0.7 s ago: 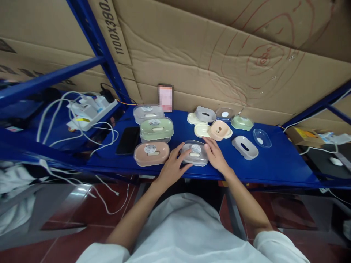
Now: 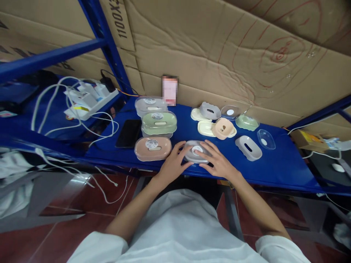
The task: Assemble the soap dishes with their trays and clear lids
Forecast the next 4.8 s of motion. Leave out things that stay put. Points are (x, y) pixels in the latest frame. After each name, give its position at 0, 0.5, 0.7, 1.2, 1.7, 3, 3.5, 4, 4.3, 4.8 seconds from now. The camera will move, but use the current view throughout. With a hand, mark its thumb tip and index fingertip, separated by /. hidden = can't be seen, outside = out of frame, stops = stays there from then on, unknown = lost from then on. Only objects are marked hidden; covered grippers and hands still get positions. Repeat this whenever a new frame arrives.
grey soap dish with cream tray: (196, 153) (198, 151) (199, 148) (156, 143) (157, 141) stops
clear lid with sticker: (196, 150) (198, 149) (198, 145) (156, 138) (157, 136) stops
peach soap dish: (223, 128) (223, 128) (223, 128) (223, 128) (223, 128) (226, 145) (222, 146) (222, 147) (206, 152) (204, 151)
cream drip tray: (206, 128) (206, 128) (206, 128) (206, 128) (206, 128) (205, 137) (200, 146) (201, 147) (201, 149) (202, 152)
left hand: (191, 161)/(192, 146) (192, 159)/(193, 146) (190, 157)/(188, 149) (190, 162)/(191, 156) (190, 162)/(191, 157) (204, 158)/(206, 149) (195, 145)/(194, 149) (200, 161)/(201, 158) (196, 161)/(202, 151) (197, 160)/(199, 154)
right hand: (201, 164)/(195, 150) (203, 163)/(199, 148) (203, 160)/(201, 144) (163, 156)/(156, 140) (163, 152)/(156, 133) (225, 155)/(225, 146) (222, 160)/(221, 150) (221, 159)/(220, 150) (205, 168)/(203, 155) (235, 119)/(238, 108)

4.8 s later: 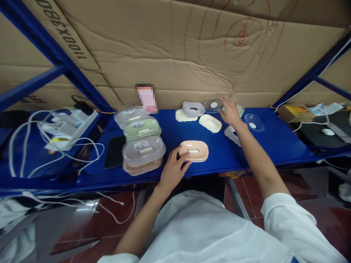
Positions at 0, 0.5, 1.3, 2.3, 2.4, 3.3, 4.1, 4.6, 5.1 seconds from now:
peach soap dish: (194, 150) (193, 152) (190, 151) (165, 121) stops
cream drip tray: (210, 123) (210, 123) (210, 123) (210, 123) (210, 123) (210, 123) (191, 158) (191, 159) (186, 152)
clear lid with sticker: (214, 105) (214, 113) (191, 148) (164, 117) stops
grey soap dish: (193, 109) (193, 109) (193, 109) (189, 114) (190, 115) (191, 149) (191, 147) (191, 149) (191, 150)
left hand: (189, 161)/(190, 154) (189, 162)/(189, 154) (190, 162)/(182, 144) (187, 162)/(188, 160) (187, 162)/(188, 160) (189, 162)/(189, 157) (187, 160)/(188, 153) (188, 161)/(189, 156) (189, 162)/(187, 157)
right hand: (219, 111)/(219, 100) (217, 115)/(215, 111) (195, 163)/(187, 153) (182, 126)/(180, 116) (187, 127)/(185, 121) (231, 137)/(232, 130) (202, 157)/(198, 144) (203, 157)/(198, 145) (255, 122)/(252, 119)

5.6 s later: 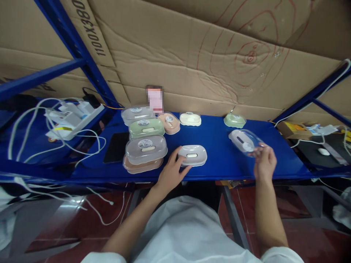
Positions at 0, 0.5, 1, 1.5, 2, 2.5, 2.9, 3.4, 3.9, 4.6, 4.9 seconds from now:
grey soap dish: (192, 155) (192, 155) (192, 158) (185, 141) (180, 140) stops
clear lid with sticker: (251, 143) (215, 149) (192, 154) (185, 138) (181, 137) stops
grey soap dish: (239, 140) (239, 140) (239, 140) (239, 140) (227, 146) (198, 161) (196, 160) (203, 153) (200, 158) stops
cream drip tray: (190, 119) (190, 119) (190, 119) (190, 119) (190, 119) (190, 119) (207, 140) (206, 165) (200, 167) (198, 158) (199, 157)
clear lid with sticker: hidden hidden hidden hidden hidden hidden (190, 118) (190, 118) (190, 118) (194, 122) (198, 123)
left hand: (189, 166)/(187, 160) (188, 166)/(186, 160) (189, 167)/(184, 148) (187, 166)/(190, 157) (190, 169)/(195, 160) (192, 174)/(196, 166) (193, 174)/(194, 165) (196, 166)/(198, 159) (195, 170)/(197, 162) (193, 169)/(196, 162) (192, 169)/(194, 162)
right hand: (266, 147)/(258, 144) (216, 158)/(218, 146) (197, 168)/(191, 156) (191, 152)/(186, 138) (230, 158)/(226, 150) (197, 125)/(194, 123) (212, 135)/(210, 139) (220, 159)/(222, 145) (206, 170)/(203, 159) (196, 132)/(197, 122) (204, 128)/(202, 122)

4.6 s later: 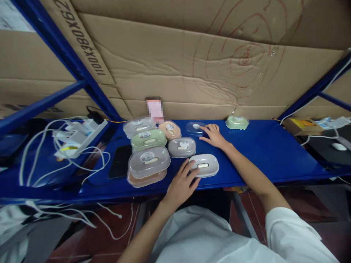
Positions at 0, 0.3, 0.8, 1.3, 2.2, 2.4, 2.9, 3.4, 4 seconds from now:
grey soap dish: (182, 148) (182, 148) (182, 148) (182, 148) (182, 148) (182, 148) (184, 148) (201, 144) (210, 141)
clear lid with sticker: (183, 145) (183, 145) (183, 145) (183, 145) (183, 145) (183, 145) (184, 145) (201, 140) (211, 138)
grey soap dish: (203, 165) (203, 165) (203, 165) (203, 167) (206, 136) (196, 130) stops
clear lid with sticker: (196, 128) (199, 129) (204, 161) (204, 163) (207, 132) (195, 127) stops
green soap dish with lid: (237, 123) (237, 123) (237, 123) (237, 123) (237, 123) (234, 122) (223, 132) (223, 128) (224, 128)
left hand: (198, 179)/(201, 171) (197, 178)/(199, 171) (197, 177)/(195, 159) (197, 177)/(195, 162) (195, 175)/(197, 163) (194, 173)/(195, 162) (193, 171)/(194, 158) (209, 153)/(212, 142) (217, 146)/(215, 134)
right hand: (199, 138)/(199, 128) (206, 134)/(203, 128) (213, 179)/(209, 164) (214, 178)/(210, 166) (220, 140)/(217, 129) (235, 126)/(237, 116) (223, 134)/(221, 127) (223, 133)/(223, 125) (226, 129)/(229, 120)

